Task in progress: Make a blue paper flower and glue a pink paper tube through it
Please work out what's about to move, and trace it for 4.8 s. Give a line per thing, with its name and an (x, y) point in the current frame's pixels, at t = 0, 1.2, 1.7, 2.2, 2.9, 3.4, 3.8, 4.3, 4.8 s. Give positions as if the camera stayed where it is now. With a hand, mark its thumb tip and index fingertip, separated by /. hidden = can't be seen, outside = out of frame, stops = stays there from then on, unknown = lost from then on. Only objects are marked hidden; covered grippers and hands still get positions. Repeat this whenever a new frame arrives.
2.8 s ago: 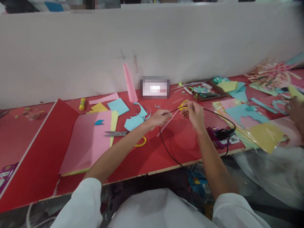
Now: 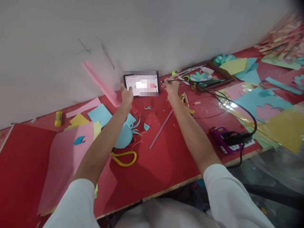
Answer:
black charging cable: (209, 92) (207, 91) (206, 91) (206, 91) (209, 103) stops
smartphone: hidden (142, 84) (142, 84) (141, 85) (135, 91) stops
rounded blue paper piece: (123, 136) (123, 136) (123, 136) (123, 136) (122, 138) (126, 143) (127, 142) (125, 125) (106, 117)
right hand: (164, 78)/(166, 80) (160, 80)/(164, 81) (160, 81)/(163, 81) (160, 82)/(162, 82) (141, 105)/(141, 107) (129, 132)/(128, 130) (132, 134)/(130, 130) (130, 125)/(133, 123) (122, 158)/(115, 148)

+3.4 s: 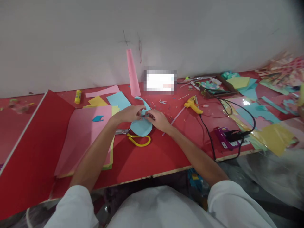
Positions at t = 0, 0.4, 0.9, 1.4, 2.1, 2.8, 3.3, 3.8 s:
rounded blue paper piece: (141, 126) (142, 126) (146, 109) (137, 97) (118, 79) (135, 102) (146, 108) (136, 90)
scissors with yellow and red handles: (128, 133) (128, 133) (128, 133) (128, 132) (133, 117) (151, 109) (166, 103) hidden
left hand: (142, 119)/(145, 112) (139, 124)/(137, 120) (147, 106)/(144, 100) (136, 93)/(132, 94) (118, 74)/(110, 78) (136, 94)/(135, 91) (149, 103)/(146, 96) (138, 89)/(136, 90)
right hand: (145, 117)/(144, 116) (147, 120)/(145, 117) (150, 110)/(150, 110) (136, 139)/(131, 130) (143, 120)/(139, 116) unknown

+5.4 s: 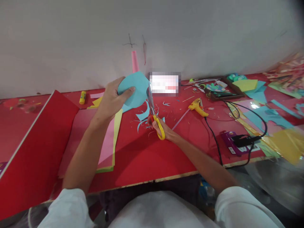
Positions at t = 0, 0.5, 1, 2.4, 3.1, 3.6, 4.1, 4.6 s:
rounded blue paper piece: (133, 89) (129, 85) (139, 92) (148, 97) (140, 101) (142, 101) (145, 101) (148, 100)
left hand: (136, 89)/(131, 90) (136, 89)/(127, 82) (141, 94)/(136, 90) (151, 96)/(145, 100) (137, 90)/(137, 89) (139, 91)/(138, 92) (140, 92)/(140, 94) (142, 93)/(140, 96)
right hand: (153, 121)/(150, 124) (154, 120)/(150, 122) (152, 119)/(153, 122) (158, 117)/(155, 122) (154, 121)/(151, 124) (156, 121)/(154, 125) (157, 120)/(155, 125) (158, 119)/(155, 126)

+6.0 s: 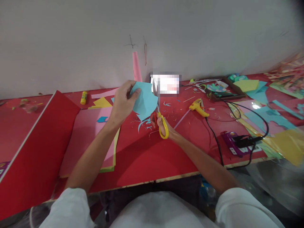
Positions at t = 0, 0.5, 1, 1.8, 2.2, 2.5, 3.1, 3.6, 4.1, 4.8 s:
rounded blue paper piece: (144, 100) (136, 97) (141, 102) (140, 102) (144, 110) (148, 114) (146, 118) (152, 107) (153, 103) (150, 97)
scissors with yellow and red handles: (158, 111) (155, 113) (156, 113) (157, 113) (169, 108) (169, 107) (172, 106) (180, 106) (176, 106) (179, 107)
left hand: (143, 90)/(139, 90) (132, 87)/(136, 84) (139, 93)/(138, 92) (140, 95)/(138, 90) (145, 104)/(147, 98) (149, 108)/(152, 103) (148, 115)/(154, 105) (148, 110)/(149, 94) (147, 101)/(147, 91) (150, 105)/(147, 98)
right hand: (159, 118)/(153, 123) (156, 121)/(152, 127) (157, 120)/(154, 126) (157, 120)/(155, 127) (152, 118)/(154, 118) (150, 119)/(157, 119) (155, 114)/(158, 113) (162, 108)/(165, 109) (158, 110)/(164, 113) (162, 109)/(164, 112)

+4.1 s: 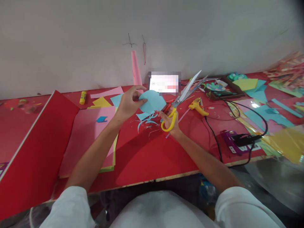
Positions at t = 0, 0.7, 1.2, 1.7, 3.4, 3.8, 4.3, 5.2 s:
rounded blue paper piece: (152, 102) (149, 96) (136, 78) (142, 82) (144, 92) (144, 92) (146, 93) (149, 95)
scissors with yellow and red handles: (175, 105) (179, 106) (161, 109) (157, 112) (158, 112) stops
left hand: (146, 101)/(146, 90) (149, 104)/(147, 98) (142, 90)/(134, 82) (147, 91)/(139, 87) (143, 93)/(138, 84) (143, 93)/(138, 87) (145, 96)/(140, 90) (146, 97)/(142, 94)
right hand: (157, 110)/(163, 112) (161, 108)/(163, 111) (159, 115)/(153, 120) (152, 118)/(153, 121) (153, 119)/(154, 122) (155, 118)/(154, 124) (155, 117)/(155, 123) (156, 116)/(157, 122)

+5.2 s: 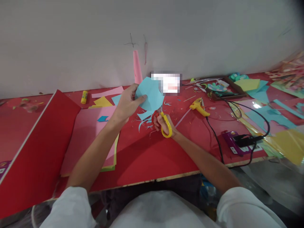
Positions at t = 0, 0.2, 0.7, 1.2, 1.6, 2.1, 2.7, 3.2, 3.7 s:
rounded blue paper piece: (150, 95) (151, 95) (153, 97) (155, 97) (151, 97) (151, 101) (154, 104) (150, 105) (147, 117)
scissors with yellow and red handles: (161, 111) (161, 111) (161, 112) (161, 114) (159, 113) (161, 115) (161, 117) (166, 106) (169, 105)
left hand: (147, 97)/(143, 94) (148, 98)/(144, 94) (150, 99)/(147, 95) (152, 101)/(150, 97) (149, 98)/(147, 89) (152, 94)/(144, 101) (151, 98)/(148, 102) (150, 98)/(142, 101) (150, 110)/(151, 109)
right hand: (157, 116)/(158, 122) (157, 116)/(157, 123) (158, 115)/(157, 123) (157, 115)/(157, 124) (160, 116)/(154, 123) (157, 116)/(156, 125) (156, 116)/(157, 126) (161, 111)/(160, 120) (154, 115)/(159, 116)

